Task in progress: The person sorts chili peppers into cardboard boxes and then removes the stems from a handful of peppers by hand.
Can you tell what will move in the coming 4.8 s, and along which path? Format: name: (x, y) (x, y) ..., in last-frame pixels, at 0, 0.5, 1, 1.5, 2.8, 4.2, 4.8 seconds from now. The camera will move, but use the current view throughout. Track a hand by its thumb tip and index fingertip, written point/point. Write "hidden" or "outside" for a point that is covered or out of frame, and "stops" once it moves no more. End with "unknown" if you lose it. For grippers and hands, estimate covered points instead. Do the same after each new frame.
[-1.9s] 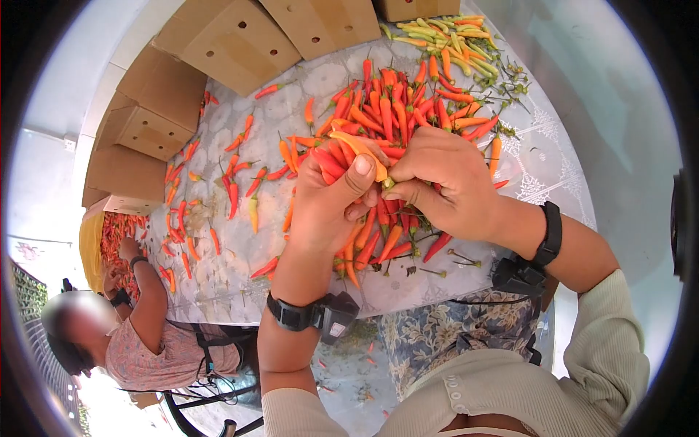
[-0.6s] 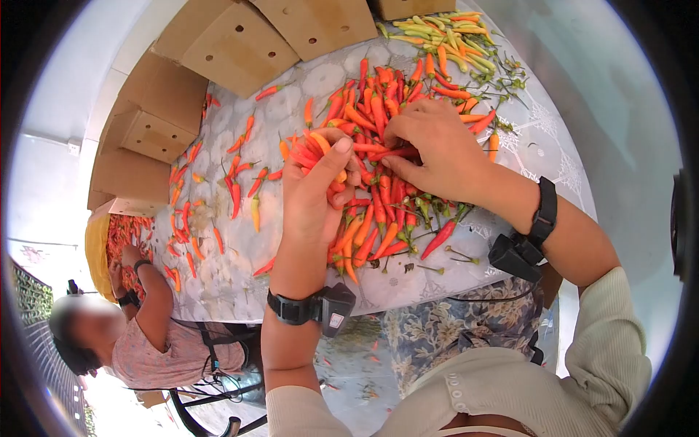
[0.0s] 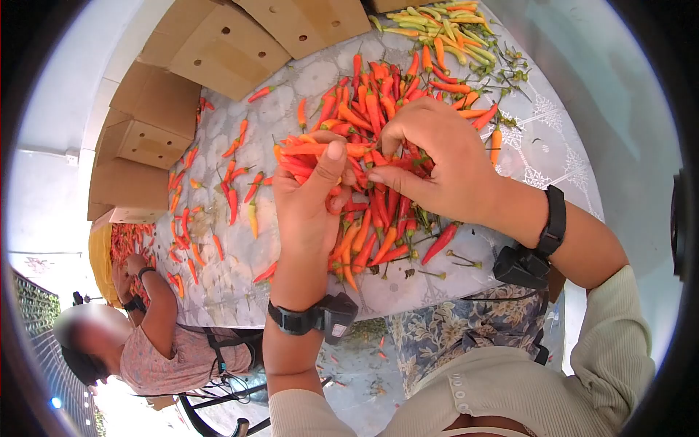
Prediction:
bunch of red and orange chili peppers: (308, 158) (317, 160) (325, 162) (296, 160) (324, 166) (282, 172) (289, 170)
orange-red chili pepper: (325, 149) (334, 149) (339, 155) (293, 145) hidden hidden hidden
red chili pepper: hidden hidden hidden hidden (345, 160) (276, 157) hidden
left hand: (337, 143)/(334, 137) (351, 154)/(342, 139) (358, 162)/(350, 147) (301, 148)/(306, 139) (371, 164)/(352, 146) (289, 150)/(288, 146) (317, 151)/(308, 144)
right hand: (388, 170)/(394, 150) (379, 175)/(389, 159) (389, 179)/(393, 169) (395, 186)/(397, 182) (385, 180)/(396, 168) (410, 211)/(407, 191) (399, 137)/(402, 132)

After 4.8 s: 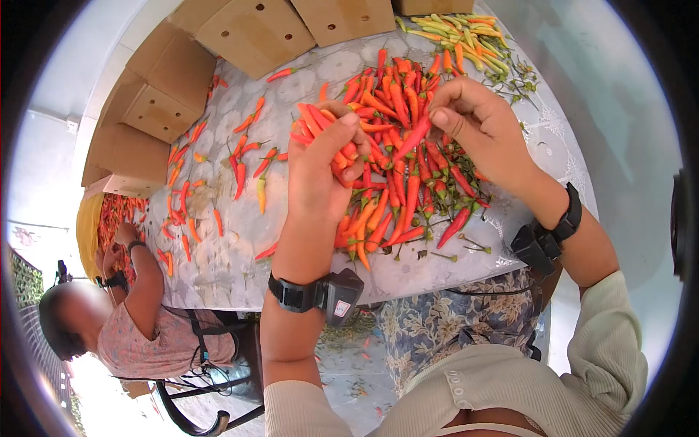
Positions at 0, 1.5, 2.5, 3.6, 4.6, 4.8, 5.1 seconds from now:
bunch of red and orange chili peppers: (323, 133) (347, 132) (352, 128) (369, 135) (338, 134) stops
red chili pepper: (413, 139) (352, 117) (366, 115) hidden hidden hidden hidden
orange-red chili pepper: hidden hidden (400, 134) (389, 130) (348, 116) (341, 117) hidden
left hand: (355, 118)/(345, 112) (357, 114)/(362, 110) (398, 128)/(379, 106) (394, 131)/(392, 121) (351, 119)/(355, 113) (344, 114)/(343, 105) (361, 119)/(357, 110)
right hand: (433, 115)/(433, 113) (438, 160)/(428, 146) (426, 139)/(423, 118) (415, 177)/(428, 157) (429, 134)/(427, 112) (424, 155)/(413, 137) (412, 171)/(397, 158)

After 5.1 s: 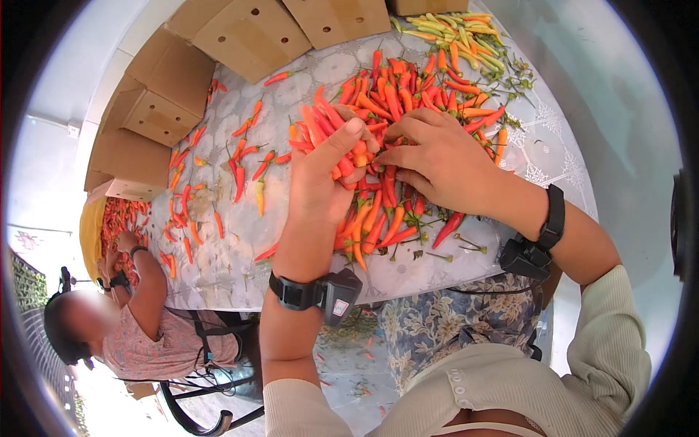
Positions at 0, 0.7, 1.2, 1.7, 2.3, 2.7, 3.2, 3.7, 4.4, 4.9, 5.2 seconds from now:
bunch of red and orange chili peppers: (330, 134) (353, 136) (353, 136) (352, 141) (348, 146) (334, 139) (345, 135) stops
orange-red chili pepper: hidden hidden hidden hidden hidden (392, 136) (375, 134) (371, 133) (372, 129) (369, 127) hidden
left hand: (353, 122)/(349, 113) (395, 138)/(380, 121) (389, 135)/(377, 123) (379, 141)/(378, 130) (359, 133)/(373, 128) (338, 122)/(359, 120) (390, 137)/(380, 130) (391, 137)/(378, 121) (393, 136)/(382, 120) (387, 131)/(369, 119) (378, 124)/(362, 118)
right hand: (407, 171)/(391, 159) (409, 144)/(406, 134) (403, 160)/(413, 158) (407, 173)/(413, 163) (415, 170)/(403, 162) (415, 150)/(419, 130) (410, 155)/(415, 144) (410, 149)/(416, 139) (414, 147)/(418, 143) (427, 160)/(433, 155) (409, 155)/(420, 143)

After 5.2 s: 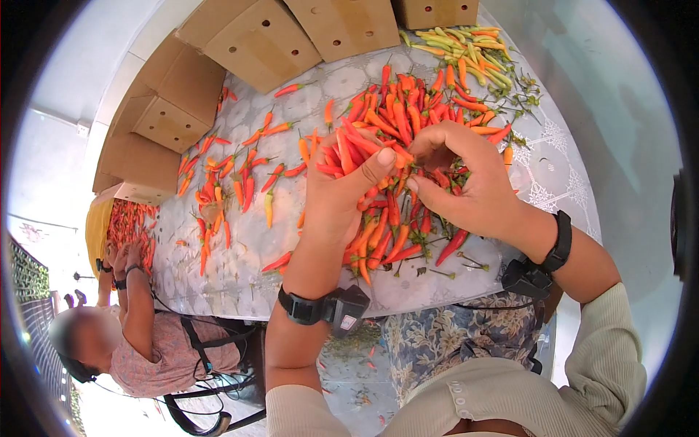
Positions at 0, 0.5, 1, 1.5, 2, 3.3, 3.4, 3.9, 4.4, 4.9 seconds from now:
bunch of red and orange chili peppers: (351, 152) (362, 156) (353, 156) (364, 156) (346, 157) (363, 159) (363, 159) (363, 162) (360, 167) (348, 162)
small orange chili pepper: (402, 181) (409, 168) (404, 177) (407, 165) hidden hidden hidden hidden hidden hidden
red chili pepper: hidden hidden hidden hidden hidden (382, 148) (382, 148) (387, 156) (385, 161) (367, 153)
left hand: (386, 146)/(370, 139) (401, 155)/(386, 144) (381, 142)/(375, 139) (392, 149)/(388, 147) (353, 134)/(365, 139) (391, 152)/(384, 144) (392, 154)/(384, 145) (386, 160)/(384, 145) (383, 165)/(384, 146) (358, 159)/(368, 140)
right hand: (415, 176)/(426, 165) (427, 172)/(428, 161) (423, 181)/(433, 161) (422, 167)/(426, 161) (431, 150)/(437, 143) (419, 172)/(423, 161) (418, 177)/(424, 166) (417, 193)/(423, 180) (420, 199)/(421, 184) (426, 181)/(425, 163)

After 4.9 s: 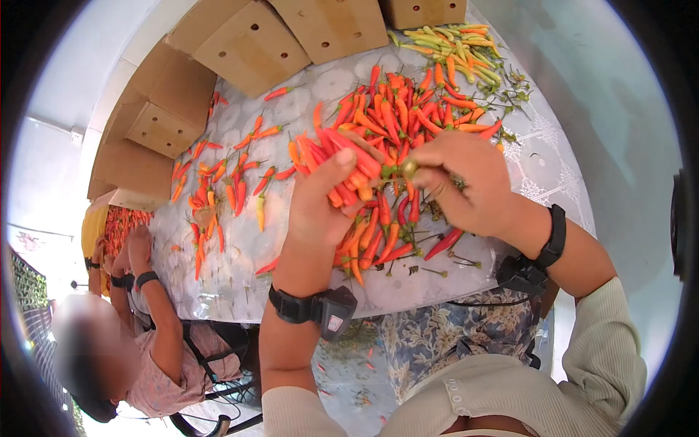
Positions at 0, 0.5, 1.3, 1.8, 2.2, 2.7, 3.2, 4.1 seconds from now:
bunch of red and orange chili peppers: (335, 163) (318, 160) (324, 159) (344, 161) (349, 163) (348, 165) (325, 164) (337, 155)
red chili pepper: (354, 153) (325, 141) hidden hidden hidden hidden hidden hidden
orange-red chili pepper: hidden hidden (394, 139) (370, 151) (368, 153) (368, 165) (327, 146) hidden
left hand: (345, 159)/(355, 140) (320, 141)/(330, 129) (344, 143)/(340, 132) (379, 158)/(369, 137) (388, 153)/(376, 138) (373, 161)/(370, 149) (324, 146)/(330, 136) (371, 153)/(358, 139)
right hand: (414, 179)/(412, 161) (412, 227)/(384, 227) (422, 149)/(433, 132) (403, 161)/(404, 161) (400, 178)/(413, 171) (403, 200)/(408, 184) (409, 158)/(405, 132) (413, 143)/(415, 138)

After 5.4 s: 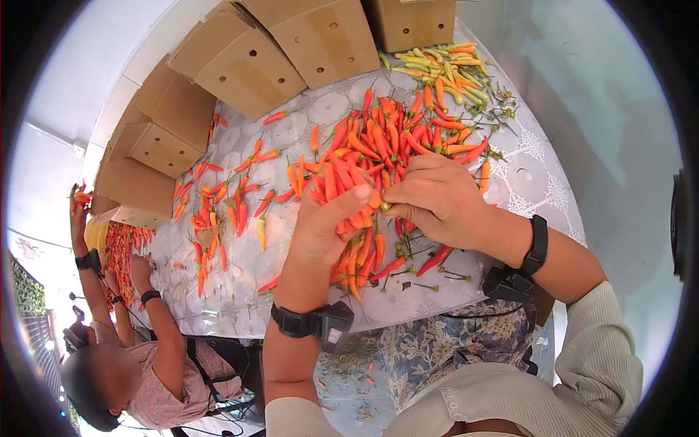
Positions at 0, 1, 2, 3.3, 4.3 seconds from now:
bunch of red and orange chili peppers: (344, 190) (132, 82) hidden hidden hidden
red chili pepper: hidden hidden hidden (419, 203) (359, 166)
left hand: (365, 188)/(359, 173) (158, 43)/(149, 54) (240, 118)/(223, 100) (329, 157)/(332, 157) (373, 185)/(361, 170)
right hand: (392, 214)/(390, 199) (414, 193)/(404, 173) (433, 140)/(442, 134) (435, 191)/(429, 183) (378, 202)/(389, 193)

